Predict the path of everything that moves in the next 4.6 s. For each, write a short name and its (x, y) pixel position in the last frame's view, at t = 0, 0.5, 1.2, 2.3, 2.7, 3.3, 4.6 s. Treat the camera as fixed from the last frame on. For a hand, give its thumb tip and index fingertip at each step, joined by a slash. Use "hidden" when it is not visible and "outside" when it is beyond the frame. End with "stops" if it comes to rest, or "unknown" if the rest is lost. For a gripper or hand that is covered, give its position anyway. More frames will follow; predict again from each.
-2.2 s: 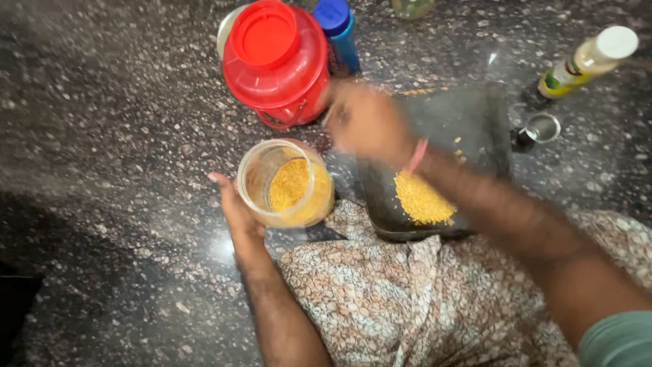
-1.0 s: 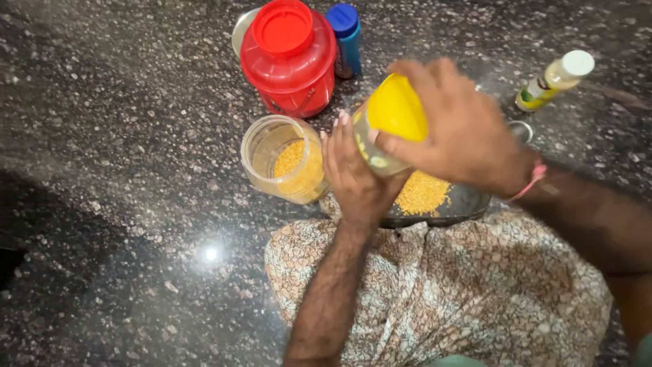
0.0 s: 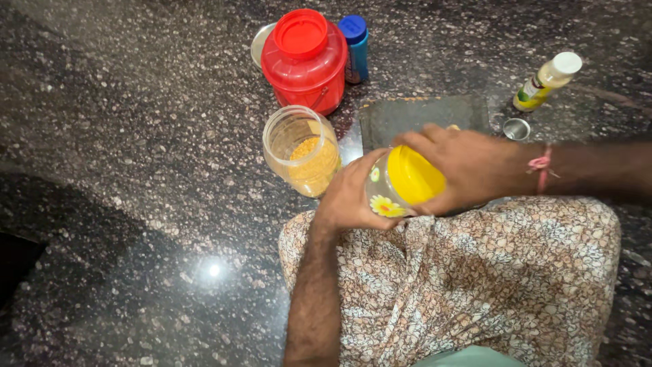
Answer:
large clear plastic jar of lentils: (303, 151) (303, 151) (303, 151) (303, 151) (291, 147) (281, 131) (281, 131)
small clear jar with flower print: (393, 186) (370, 165) (232, 195) (250, 186) (250, 186) (257, 185) (280, 163)
yellow plastic lid: (417, 175) (444, 62) (432, 75) (421, 75) stops
left hand: (397, 221)/(390, 149) (378, 198)/(346, 124) (258, 202)/(212, 191) (299, 190)/(222, 174) (314, 165)/(264, 148) (278, 187)/(203, 180) (301, 183)/(236, 169)
right hand: (419, 210)/(404, 147) (434, 96)/(446, 32) (422, 85)/(444, 63) (398, 199)/(401, 185) (398, 226)/(401, 218) (414, 169)/(416, 159) (398, 154)/(400, 159)

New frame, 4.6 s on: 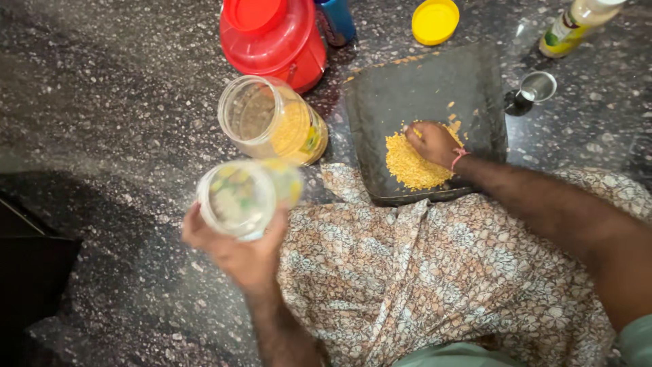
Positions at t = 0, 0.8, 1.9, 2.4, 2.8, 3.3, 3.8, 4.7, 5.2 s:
small clear jar with flower print: (250, 194) (403, 59) (407, 62) stops
pile of yellow lentils: (418, 159) (417, 136) (420, 134) (414, 132) (420, 140) (418, 147) (421, 148) (423, 144) (404, 143)
left hand: (283, 205)/(205, 202) (418, 82)/(368, 35) (381, 121)/(379, 111) (418, 156)/(382, 122) (419, 155)/(404, 131) (391, 131)/(400, 132) (387, 133)/(391, 142) (397, 125)/(402, 137) (441, 123)/(443, 118)
right hand: (407, 132)/(410, 137) (441, 84)/(440, 93) (393, 19)/(397, 30) (422, 142)/(426, 113) (426, 158)/(418, 130) (424, 124)/(421, 129) (435, 90)/(441, 97) (434, 90)/(431, 90) (440, 129)/(427, 130)

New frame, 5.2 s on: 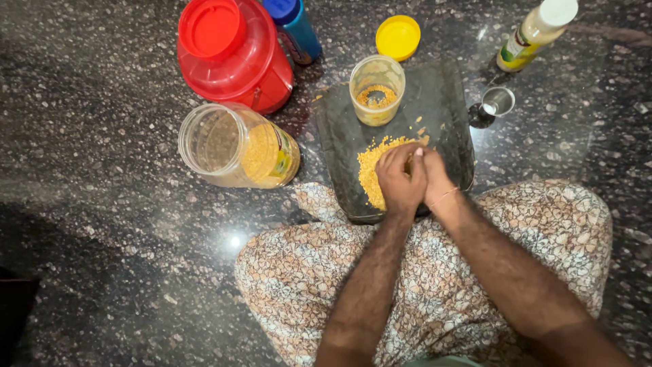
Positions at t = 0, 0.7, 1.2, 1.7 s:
pile of yellow lentils: (381, 171) (405, 168) (398, 171) (415, 173)
left hand: (416, 153)/(417, 148) (403, 164)/(397, 174) (405, 163)/(393, 173) (402, 167)/(388, 157)
right hand: (418, 147)/(405, 149) (375, 61)/(371, 72) (372, 96)/(363, 88) (458, 174)/(458, 157)

